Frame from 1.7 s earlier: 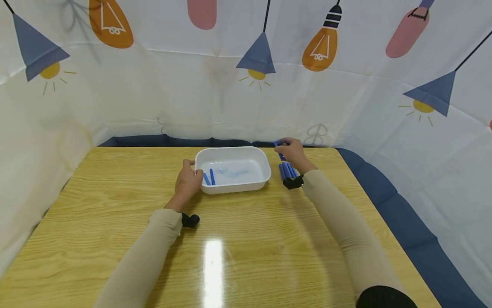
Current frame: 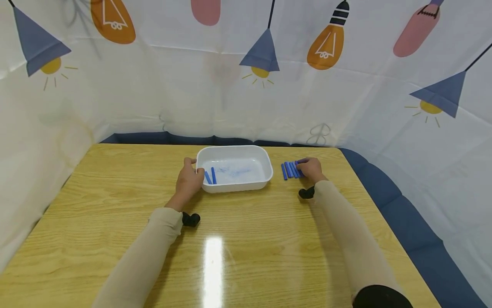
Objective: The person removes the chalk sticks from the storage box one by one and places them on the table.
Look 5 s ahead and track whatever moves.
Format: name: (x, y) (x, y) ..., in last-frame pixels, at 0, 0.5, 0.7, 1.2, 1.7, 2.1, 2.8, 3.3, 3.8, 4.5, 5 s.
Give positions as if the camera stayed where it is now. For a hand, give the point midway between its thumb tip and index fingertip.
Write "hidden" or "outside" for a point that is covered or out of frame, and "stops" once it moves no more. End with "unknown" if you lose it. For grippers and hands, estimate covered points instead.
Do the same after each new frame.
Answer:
right hand: (300, 164) (300, 163) (301, 160) (292, 151) (274, 146) (264, 145) (240, 147) (225, 153) (210, 158) (207, 162) (208, 167)

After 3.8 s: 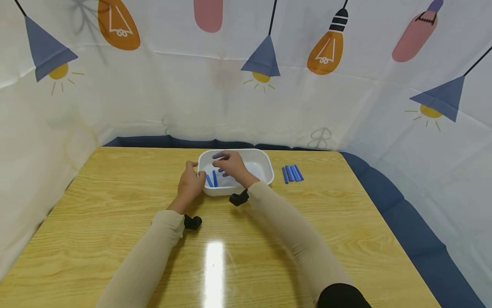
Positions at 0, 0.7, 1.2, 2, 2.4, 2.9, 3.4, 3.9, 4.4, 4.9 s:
blue chalk stick: (215, 179) (215, 179) (216, 179) (215, 178) (215, 177) (215, 175) (214, 173) (216, 170) (223, 163) (232, 159)
right hand: (212, 161) (209, 165) (210, 170) (212, 174) (211, 174) (210, 171) (210, 169) (211, 165) (218, 158) (227, 153)

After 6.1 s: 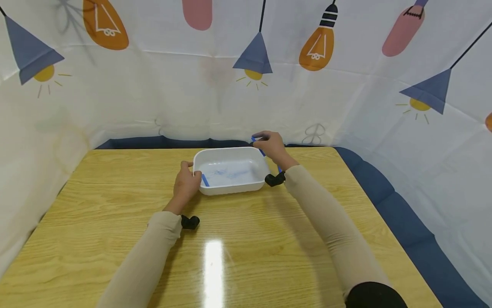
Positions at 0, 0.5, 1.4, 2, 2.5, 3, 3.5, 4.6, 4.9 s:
blue chalk stick: (258, 146) (271, 144) (290, 151) (294, 162) (296, 167) stops
right hand: (254, 140) (266, 138) (288, 143) (295, 158) (297, 163) (297, 157) (295, 153) (271, 144) (261, 145)

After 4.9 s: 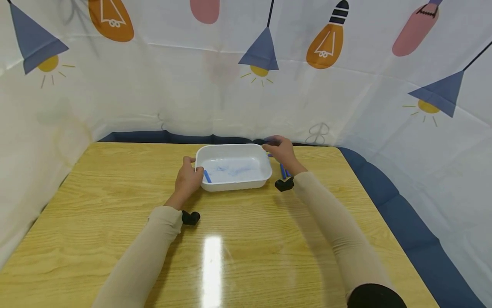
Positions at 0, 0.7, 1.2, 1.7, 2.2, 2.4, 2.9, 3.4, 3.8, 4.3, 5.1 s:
right hand: (265, 143) (249, 143) (235, 145) (216, 156) (206, 167) (204, 169) (205, 171) (205, 175) (204, 175) (203, 172) (206, 166)

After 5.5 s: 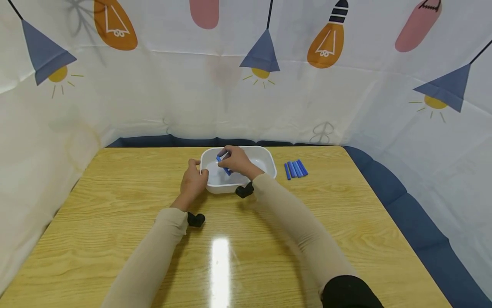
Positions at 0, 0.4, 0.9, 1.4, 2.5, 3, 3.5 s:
light blue chalk stick: (224, 165) (236, 156) (251, 150) (268, 147) (298, 151) (305, 160) (306, 166)
right hand: (218, 161) (231, 151) (246, 145) (264, 141) (297, 146) (304, 155) (306, 160)

